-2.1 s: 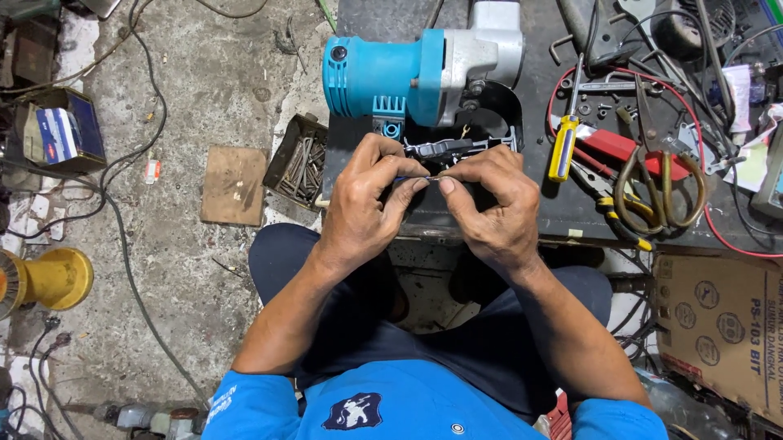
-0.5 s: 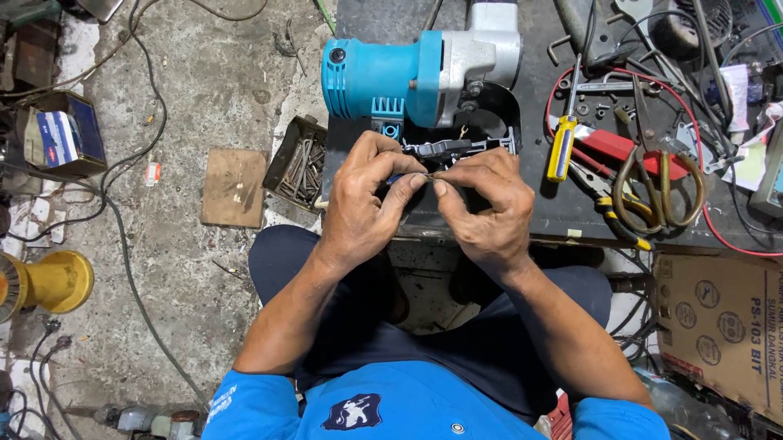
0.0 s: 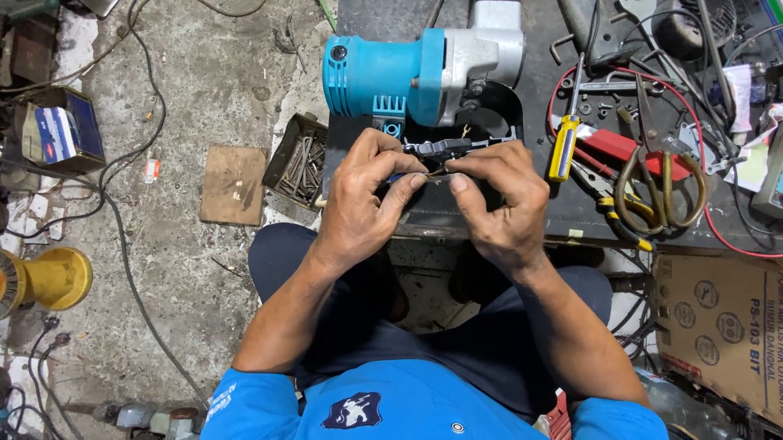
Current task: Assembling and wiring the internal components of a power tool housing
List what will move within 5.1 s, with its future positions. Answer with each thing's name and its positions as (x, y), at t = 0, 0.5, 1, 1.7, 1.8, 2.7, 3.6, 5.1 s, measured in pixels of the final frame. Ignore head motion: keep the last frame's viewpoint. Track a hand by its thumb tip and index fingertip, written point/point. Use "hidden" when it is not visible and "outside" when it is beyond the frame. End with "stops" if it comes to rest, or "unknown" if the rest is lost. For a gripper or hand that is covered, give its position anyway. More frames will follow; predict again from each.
right hand: (456, 172)/(449, 162) (467, 166)/(458, 155) (440, 175)/(434, 179) (440, 178)/(445, 189) (439, 178)/(444, 191) (458, 173)/(447, 178) (459, 175)/(444, 176) (449, 176)/(448, 180)

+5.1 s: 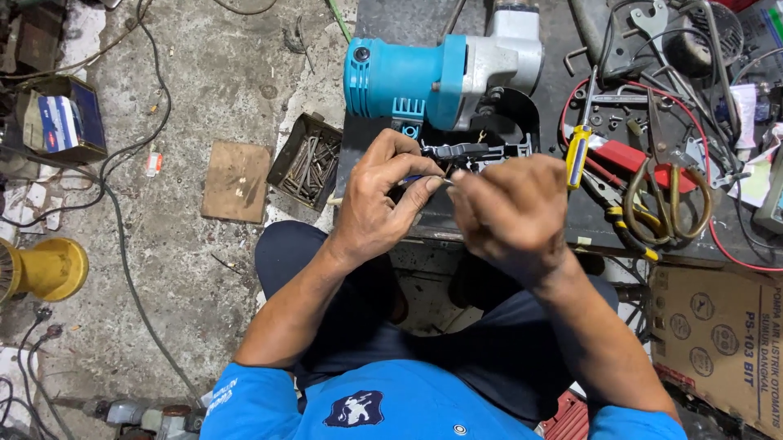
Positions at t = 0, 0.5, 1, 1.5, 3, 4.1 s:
blue wire with stripped end: (428, 177) (429, 179) (439, 183) stops
right hand: (462, 180)/(461, 183) (464, 178)/(463, 186) (452, 187)/(454, 187) (480, 181)/(474, 170) (455, 190)/(461, 189) (470, 185)/(462, 193)

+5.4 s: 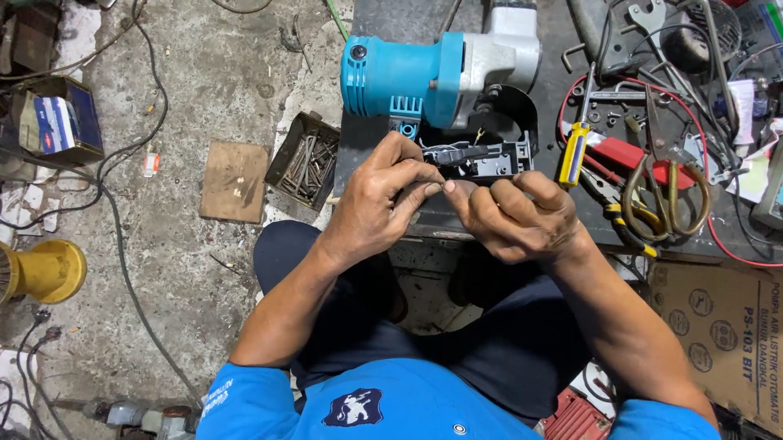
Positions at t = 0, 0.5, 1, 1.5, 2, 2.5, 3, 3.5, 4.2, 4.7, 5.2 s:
right hand: (467, 179)/(460, 187) (451, 192)/(455, 191) (479, 181)/(476, 174) (469, 173)/(458, 179) (457, 192)/(457, 186) (472, 187)/(461, 188) (457, 180)/(458, 179) (480, 183)/(484, 168) (471, 178)/(464, 186) (457, 186)/(458, 189) (465, 191)/(460, 194)

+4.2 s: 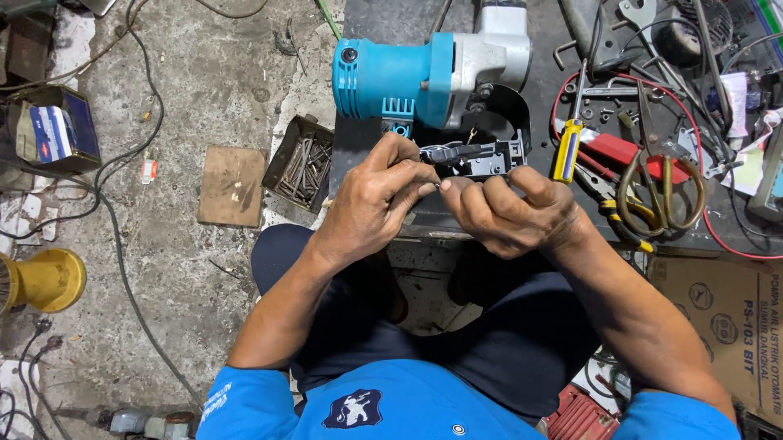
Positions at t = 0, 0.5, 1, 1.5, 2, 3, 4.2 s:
right hand: (464, 177)/(457, 184) (450, 185)/(452, 188) (458, 190)/(454, 193) (455, 189)/(457, 189) (448, 191)/(449, 196) (607, 210)/(615, 203) (583, 218)/(588, 217)

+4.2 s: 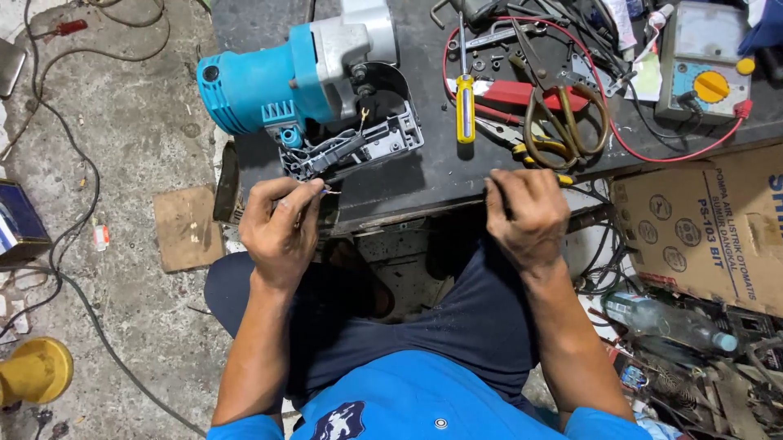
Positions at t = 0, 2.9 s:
left hand: (315, 184)/(321, 179) (341, 212)/(303, 193)
right hand: (491, 175)/(493, 174) (682, 99)/(671, 116)

